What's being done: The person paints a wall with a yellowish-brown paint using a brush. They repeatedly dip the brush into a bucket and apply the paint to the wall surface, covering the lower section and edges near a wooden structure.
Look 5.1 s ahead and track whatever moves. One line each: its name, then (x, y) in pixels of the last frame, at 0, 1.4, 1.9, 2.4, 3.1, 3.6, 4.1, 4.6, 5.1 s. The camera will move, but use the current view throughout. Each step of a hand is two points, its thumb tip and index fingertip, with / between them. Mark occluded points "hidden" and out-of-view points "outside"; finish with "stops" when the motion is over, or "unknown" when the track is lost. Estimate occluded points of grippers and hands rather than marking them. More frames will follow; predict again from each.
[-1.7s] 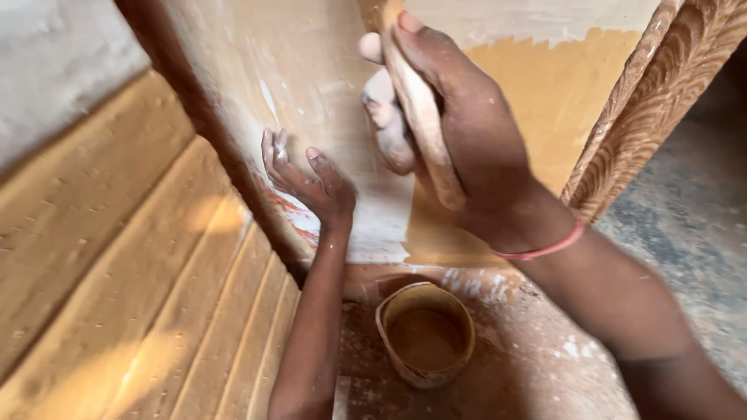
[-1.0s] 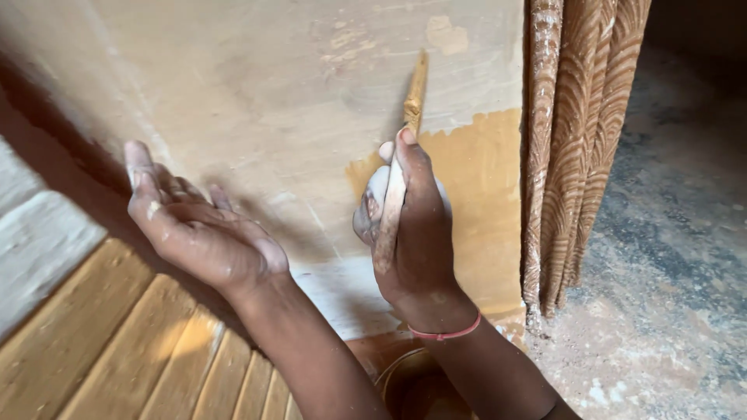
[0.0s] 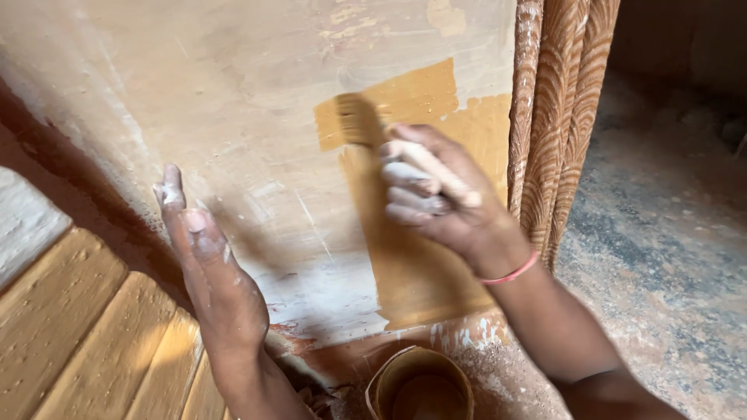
wooden-handled paintbrush: (388, 140) (446, 148) (467, 132) (504, 122) (315, 232) (359, 204) (306, 214) (304, 229) (343, 229)
left hand: (199, 212)/(170, 168) (201, 224)/(200, 190) (188, 227)/(192, 191) (226, 212)/(207, 189) (211, 214)/(201, 188) (191, 217)/(193, 188) (188, 218)/(192, 188) (188, 216)/(193, 187) (182, 219)/(188, 187)
right hand: (398, 125)/(396, 151) (447, 144)/(433, 176) (463, 123)/(445, 155) (495, 106)/(471, 130) (315, 228)/(310, 263) (358, 198)/(339, 242) (312, 199)/(301, 236) (300, 230)/(290, 264) (336, 225)/(319, 254)

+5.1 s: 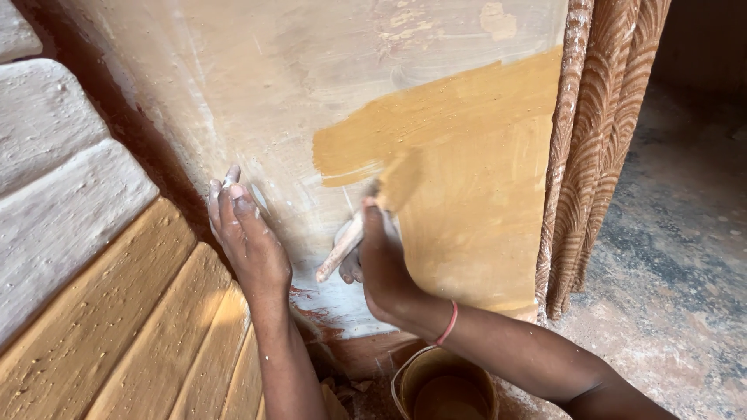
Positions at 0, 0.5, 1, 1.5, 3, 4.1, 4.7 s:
wooden-handled paintbrush: (371, 210) (357, 226) (318, 275) (348, 250) (352, 238) (354, 271) (371, 292)
left hand: (236, 192)/(239, 169) (232, 193)/(237, 171) (236, 193)/(239, 171) (235, 195)/(238, 176) (239, 198)/(242, 179) (253, 206)/(249, 189) (250, 214)/(253, 187)
right hand: (365, 206)/(349, 232) (357, 224)/(341, 249) (317, 275)/(319, 296) (344, 251)/(336, 275) (350, 238)/(337, 269) (351, 272)/(342, 295) (378, 299)/(369, 314)

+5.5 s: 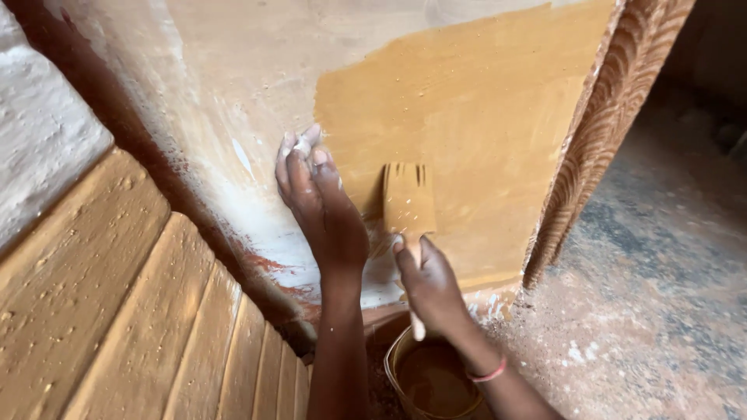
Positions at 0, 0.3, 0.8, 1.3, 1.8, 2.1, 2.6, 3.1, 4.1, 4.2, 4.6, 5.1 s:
wooden-handled paintbrush: (411, 237) (407, 287) (416, 281) (393, 273) (404, 258) (406, 258) (420, 292) (436, 311) (473, 287) (478, 280) (463, 277) (443, 264)
left hand: (322, 159)/(320, 132) (350, 176)/(334, 154) (332, 206)/(333, 195) (396, 294)/(381, 283) (380, 294)/(367, 265) (430, 302)/(421, 272) (410, 284)/(409, 281) (423, 302)/(421, 297) (395, 285)/(377, 283) (395, 284)/(376, 282) (396, 285)/(378, 284) (365, 282)/(345, 282)
right hand: (401, 249)/(402, 269) (405, 275)/(401, 297) (405, 283)/(397, 283) (401, 292)/(397, 284) (404, 264)/(401, 277) (411, 252)/(404, 268) (461, 219)/(461, 242) (460, 238)/(464, 251) (476, 290)/(468, 279) (479, 285)/(469, 275) (457, 261)/(460, 274) (451, 267)/(441, 260)

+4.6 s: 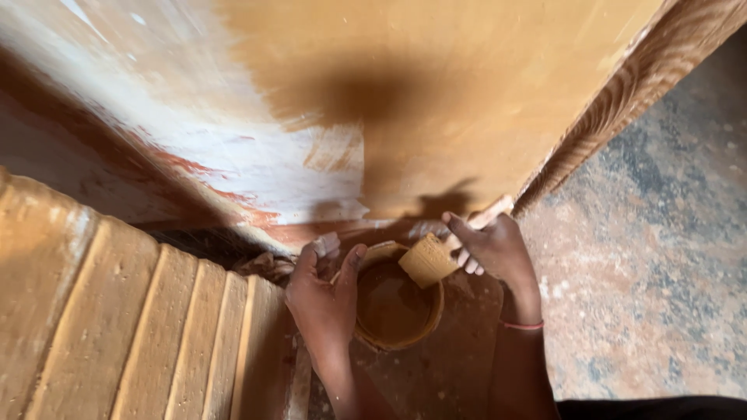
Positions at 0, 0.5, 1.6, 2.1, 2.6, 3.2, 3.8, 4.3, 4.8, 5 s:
wooden-handled paintbrush: (453, 243) (431, 238) (314, 198) (286, 155) (354, 177) (393, 203) (381, 195) (384, 168) (388, 156) (379, 202)
left hand: (359, 249)/(336, 240) (313, 243)/(286, 232) (267, 243)/(263, 223) (271, 241)/(266, 223) (269, 251)/(265, 233) (284, 240)/(281, 223) (271, 236)/(233, 220) (278, 234)/(234, 219) (281, 235)/(245, 213) (283, 228)/(244, 207)
right hand: (451, 221)/(450, 237) (442, 248)/(430, 231) (338, 227)/(311, 206) (314, 178)/(275, 151) (382, 195)/(375, 174) (424, 216)/(388, 192) (417, 210)/(374, 188) (404, 193)/(372, 180) (400, 195)/(374, 170) (396, 216)/(371, 202)

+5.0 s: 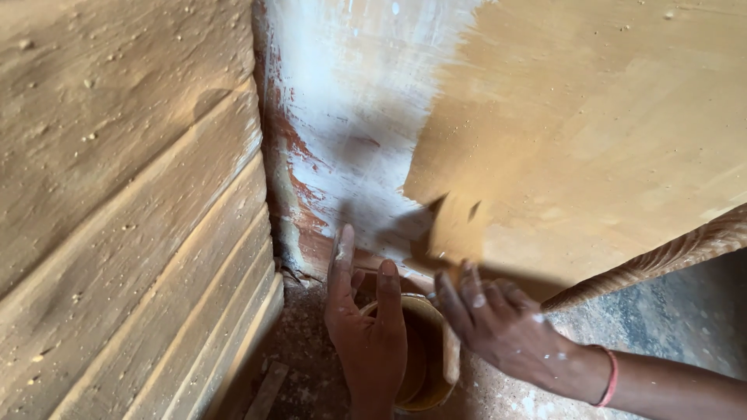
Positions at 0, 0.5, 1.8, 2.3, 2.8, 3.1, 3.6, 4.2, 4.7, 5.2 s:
wooden-handled paintbrush: (453, 274) (456, 260) (438, 246) (426, 257) (448, 246) (492, 238) (455, 269) (422, 279) (415, 290) (409, 277)
left hand: (388, 265)/(348, 230) (383, 262)/(352, 230) (373, 266)/(357, 234) (376, 270)/(356, 237) (376, 274)/(358, 240) (372, 271)/(356, 239) stops
right hand: (463, 292)/(448, 271) (450, 294)/(446, 266) (439, 278)/(423, 251) (442, 269)/(414, 254) (457, 263)/(435, 245) (498, 258)/(485, 236) (489, 282)/(446, 264) (445, 285)/(413, 275) (429, 304)/(408, 287) (430, 293)/(401, 278)

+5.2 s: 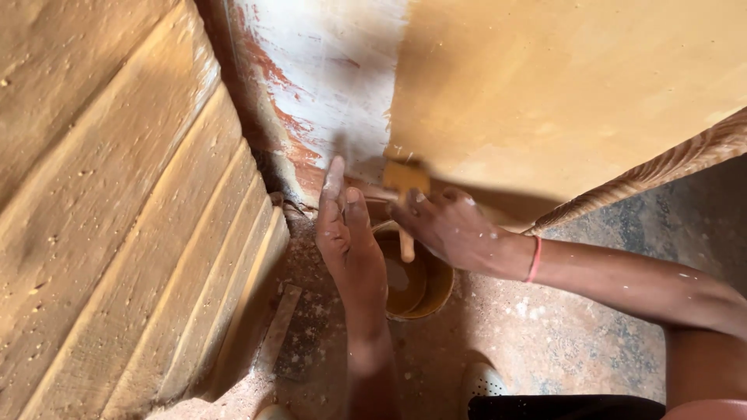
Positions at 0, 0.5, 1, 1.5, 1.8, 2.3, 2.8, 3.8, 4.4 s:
wooden-handled paintbrush: (405, 203) (400, 179) (406, 165) (409, 202) (402, 218) (427, 211) (458, 227) (385, 197) (472, 258)
left hand: (354, 192)/(340, 158) (344, 201)/(326, 168) (334, 198)/(318, 164) (336, 201)/(317, 167) (339, 202)/(324, 168) (344, 203)/(333, 172) (347, 206)/(334, 175) (384, 251)/(360, 232) (378, 246)/(355, 235)
right hand: (427, 218)/(397, 205) (392, 212)/(392, 189) (407, 188)/(398, 171) (409, 212)/(403, 202) (415, 238)/(404, 224) (427, 232)/(424, 215) (445, 274)/(445, 249) (390, 225)/(387, 203) (496, 274)/(471, 267)

